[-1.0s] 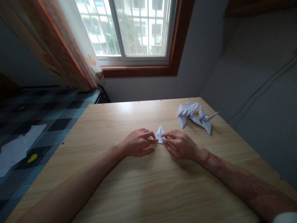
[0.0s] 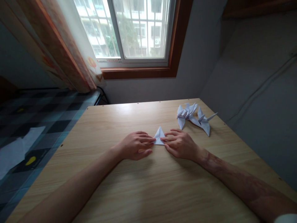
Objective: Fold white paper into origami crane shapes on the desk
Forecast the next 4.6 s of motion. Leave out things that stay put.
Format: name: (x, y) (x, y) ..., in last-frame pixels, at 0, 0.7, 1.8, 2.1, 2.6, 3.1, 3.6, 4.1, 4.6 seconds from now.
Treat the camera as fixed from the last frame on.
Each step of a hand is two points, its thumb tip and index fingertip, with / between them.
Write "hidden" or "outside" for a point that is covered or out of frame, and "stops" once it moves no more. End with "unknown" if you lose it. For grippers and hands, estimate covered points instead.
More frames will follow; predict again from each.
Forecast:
partly folded white origami paper: (159, 138) (159, 138) (159, 138) (160, 139) (155, 138) (151, 137) (152, 137) (154, 137) (156, 139)
left hand: (151, 152)/(155, 149) (152, 150)/(154, 150) (154, 155)/(161, 147) (153, 148)/(156, 145) (152, 142)/(154, 136) (144, 131)/(149, 132) (147, 134)/(147, 134) (148, 137)/(156, 134) (155, 149)/(156, 137)
right hand: (166, 145)/(161, 147) (163, 143)/(161, 142) (168, 143)/(163, 142) (166, 140)/(162, 135) (163, 144)/(159, 138) (164, 140)/(158, 140) (165, 140)/(157, 138) (165, 142)/(159, 144) (163, 146)/(158, 135)

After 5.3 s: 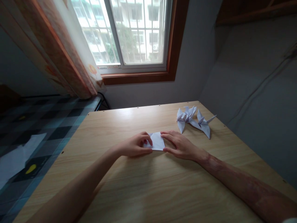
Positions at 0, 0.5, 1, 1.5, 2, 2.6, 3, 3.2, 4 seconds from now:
left hand: (154, 151)/(153, 147) (153, 149)/(153, 146) (157, 150)/(150, 148) (156, 149)/(150, 149) (151, 143)/(150, 146) (146, 144)/(146, 149) (147, 142)/(148, 146) (148, 146)/(146, 147) (154, 149)/(147, 148)

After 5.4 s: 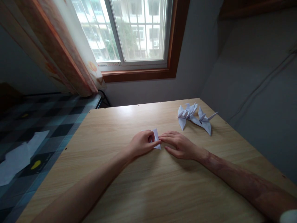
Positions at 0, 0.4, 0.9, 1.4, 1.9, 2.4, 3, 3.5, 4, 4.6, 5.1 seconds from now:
partly folded white origami paper: (156, 139) (156, 139) (156, 139) (151, 143) (156, 139) (153, 136) (155, 139) (156, 141) stops
left hand: (161, 142)/(152, 143) (160, 143)/(154, 144) (158, 143)/(155, 144) (154, 137)/(150, 141) (157, 141)/(152, 139) (147, 136)/(148, 137) (151, 136)/(150, 142) (151, 141)/(153, 141) (150, 142)/(151, 142) (148, 146)/(151, 144) (151, 142)/(149, 143)
right hand: (167, 148)/(157, 141) (167, 147)/(158, 140) (167, 146)/(159, 142) (164, 157)/(153, 148) (162, 159)/(153, 140) (163, 159)/(155, 145) (163, 160)/(155, 145) (163, 162)/(153, 144) (161, 162)/(152, 142) stops

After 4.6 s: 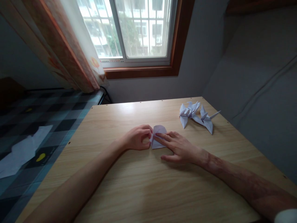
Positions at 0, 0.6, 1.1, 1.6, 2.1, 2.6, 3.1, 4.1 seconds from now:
partly folded white origami paper: (158, 138) (158, 137) (158, 136) (157, 136) (153, 134) (155, 134) (156, 134) (158, 133)
left hand: (149, 143)/(152, 141) (152, 138)/(150, 139) (152, 142)/(149, 137) (150, 135)/(149, 132) (146, 130)/(146, 129) (148, 127)/(145, 126) (147, 139)/(150, 133) (151, 130)/(147, 125)
right hand: (162, 159)/(154, 136) (162, 160)/(153, 138) (162, 161)/(153, 138) (162, 161)/(153, 140) (162, 157)/(155, 143) (165, 144)/(158, 144) (166, 144)/(162, 145) (166, 140)/(168, 142)

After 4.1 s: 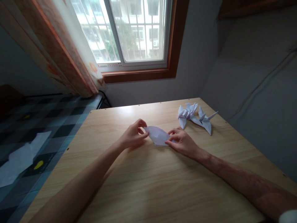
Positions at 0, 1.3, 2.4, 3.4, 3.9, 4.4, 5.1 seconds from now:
partly folded white origami paper: (158, 136) (156, 134) (157, 135) (160, 139) (160, 139) (163, 140) (162, 143)
left hand: (150, 134)/(146, 129) (143, 124)/(145, 125) (148, 127)/(145, 130) (156, 134)/(155, 135) (155, 136)/(152, 139) (155, 141)/(157, 137) (156, 140)/(159, 139)
right hand: (166, 142)/(168, 145) (165, 142)/(163, 141) (165, 143)/(163, 142) (169, 136)/(165, 132) (168, 139)/(166, 127) (175, 133)/(167, 127) (167, 142)/(162, 136)

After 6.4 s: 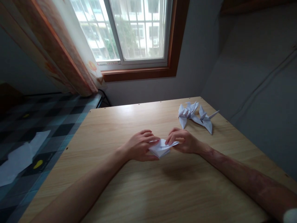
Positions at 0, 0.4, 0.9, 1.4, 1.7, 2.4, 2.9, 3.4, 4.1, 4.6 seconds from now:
partly folded white origami paper: (161, 148) (165, 147) (165, 144) (161, 142) (160, 140) (158, 141) (158, 141) (161, 144) (160, 142) (158, 143)
left hand: (157, 158)/(162, 146) (158, 161)/(162, 153) (159, 157)/(166, 145) (154, 147)/(158, 144) (153, 143)/(152, 142) (150, 145)/(147, 144) (154, 151)/(155, 144) (160, 153)/(160, 152) (160, 152)/(160, 151) (151, 147)/(151, 146)
right hand: (169, 146)/(170, 147) (171, 141)/(174, 143) (178, 133)/(172, 129) (170, 141)/(172, 140) (170, 138)/(173, 139) (169, 142)/(170, 142) (170, 146)/(165, 144) (170, 152)/(169, 151) (169, 155)/(164, 153) (169, 147)/(164, 149)

